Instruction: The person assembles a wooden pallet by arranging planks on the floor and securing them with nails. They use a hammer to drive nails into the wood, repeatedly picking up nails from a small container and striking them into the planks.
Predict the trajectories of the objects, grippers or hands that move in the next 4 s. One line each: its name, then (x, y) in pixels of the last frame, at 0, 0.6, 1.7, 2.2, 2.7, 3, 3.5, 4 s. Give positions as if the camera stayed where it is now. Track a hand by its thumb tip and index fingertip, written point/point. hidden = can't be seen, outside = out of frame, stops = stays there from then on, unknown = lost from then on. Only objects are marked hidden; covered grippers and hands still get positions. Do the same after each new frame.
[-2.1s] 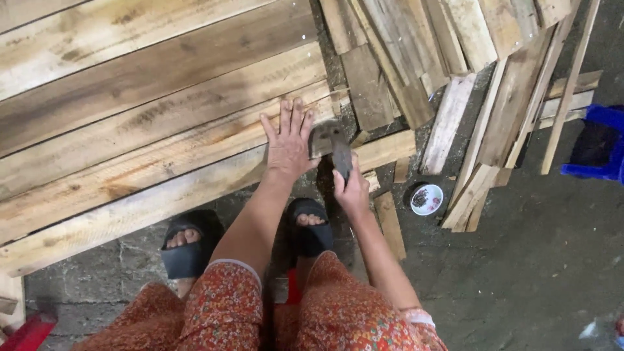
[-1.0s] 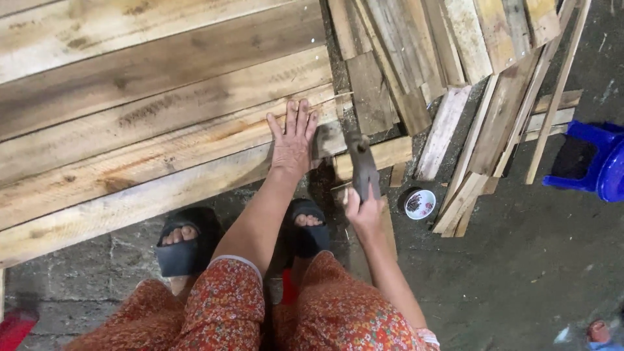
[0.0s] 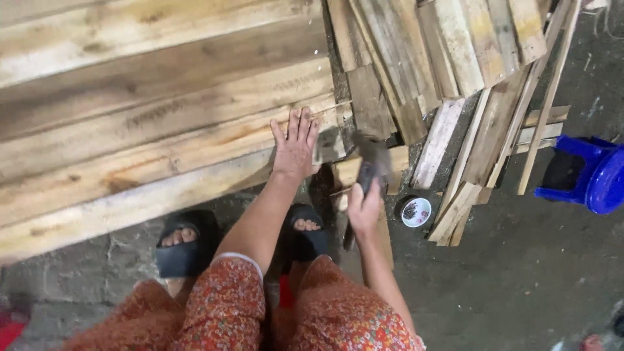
claw hammer: (367, 177) (350, 173) (395, 164) (387, 168) stops
left hand: (318, 165)/(316, 120) (318, 166)/(317, 120) (335, 167)/(345, 142) (277, 163)/(291, 137) (174, 218)/(191, 225) (169, 222)/(184, 219) (167, 213)/(178, 219) (170, 208)/(177, 220)
right hand: (349, 186)/(362, 174) (336, 179)/(350, 167) (389, 171)/(407, 154) (327, 155)/(338, 134) (339, 154)/(346, 129) (334, 154)/(352, 135) (422, 216)/(423, 214) (415, 210)/(415, 198)

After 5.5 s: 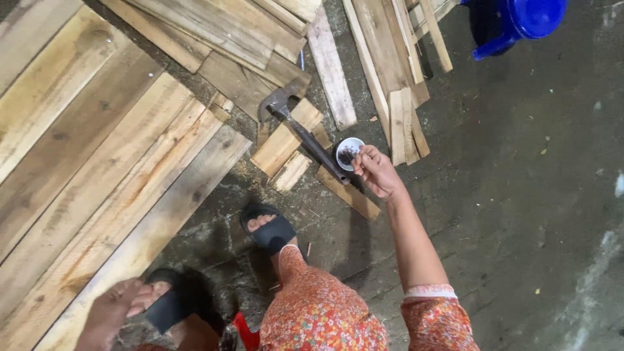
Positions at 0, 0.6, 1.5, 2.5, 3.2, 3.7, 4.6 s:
claw hammer: (301, 133) (301, 133) (301, 133) (304, 135) (265, 173) (274, 173) (265, 171)
small metal nail: (355, 159) (252, 198) (207, 153) hidden hidden hidden hidden
left hand: (140, 282)/(147, 286) (260, 197)/(256, 195) (213, 156)/(215, 152) (239, 151)/(239, 151) (235, 155)/(238, 154) (237, 153)/(239, 154) (242, 152)/(228, 153)
right hand: (361, 156)/(360, 152) (260, 193)/(257, 191) (237, 144)/(247, 138) (305, 152)/(309, 132) (265, 188)/(271, 165) (263, 189)/(270, 168) (259, 186)/(266, 167)

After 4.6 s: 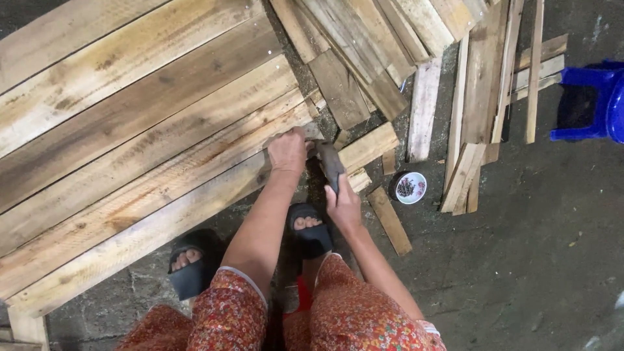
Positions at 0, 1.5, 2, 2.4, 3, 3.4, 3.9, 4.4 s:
claw hammer: (333, 174) (338, 176) (348, 172) (343, 170) (356, 167) (352, 168) (352, 170) (344, 178)
left hand: (310, 146)/(297, 142) (308, 162)/(300, 140) (304, 150)/(301, 142) (304, 148)/(301, 144) (312, 147)/(299, 141) stops
right hand: (323, 186)/(335, 170) (320, 187)/(337, 166) (333, 185)/(350, 164) (337, 179)/(350, 157) (353, 170)/(364, 149) (351, 172)/(361, 154) (349, 176)/(361, 155) (333, 193)/(345, 174)

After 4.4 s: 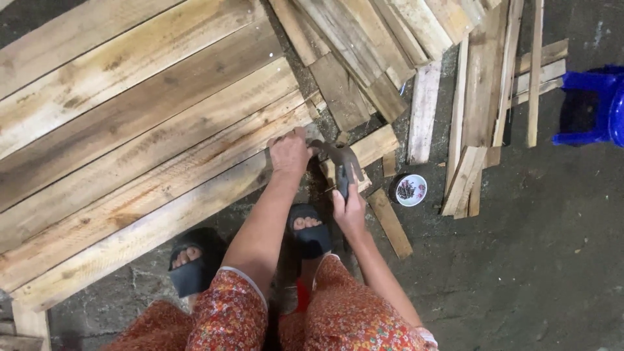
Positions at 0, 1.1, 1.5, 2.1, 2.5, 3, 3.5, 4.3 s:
claw hammer: (343, 178) (341, 181) (343, 182) (330, 170) (329, 170) (340, 177) (330, 165) (386, 125)
left hand: (312, 151)/(299, 137) (310, 149)/(298, 138) (311, 145)/(297, 137) (304, 152)/(297, 139) (300, 148)/(296, 136) (298, 146)/(294, 136) (242, 193)/(245, 188) (170, 264)/(171, 260)
right hand: (333, 193)/(345, 174) (328, 192)/(341, 174) (325, 195)/(340, 178) (322, 182)/(335, 166) (322, 183)/(333, 167) (331, 192)/(346, 175) (319, 177)/(332, 157) (374, 138)/(392, 120)

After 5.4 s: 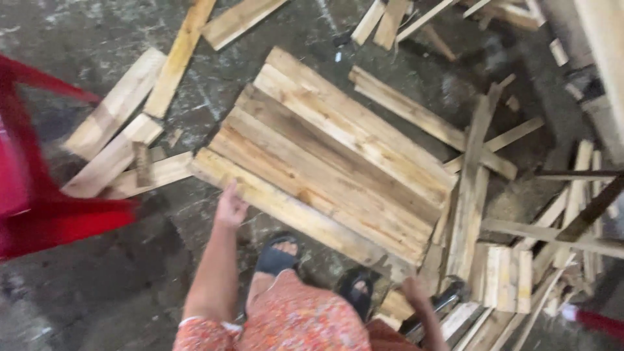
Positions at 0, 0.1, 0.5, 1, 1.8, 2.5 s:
wooden plank pallet panel: (325, 168) (321, 165) (321, 163) (331, 180) (329, 184) (336, 209)
left hand: (247, 201)/(236, 181) (234, 180)/(236, 184) (232, 181)/(231, 180) (218, 134)/(206, 128) (245, 120)/(215, 129) (248, 141)/(236, 159)
right hand: (404, 283)/(406, 286) (400, 277)/(408, 262) (404, 256)/(417, 258) (415, 265)/(409, 266) (415, 261)/(417, 272) (466, 281)/(463, 286)

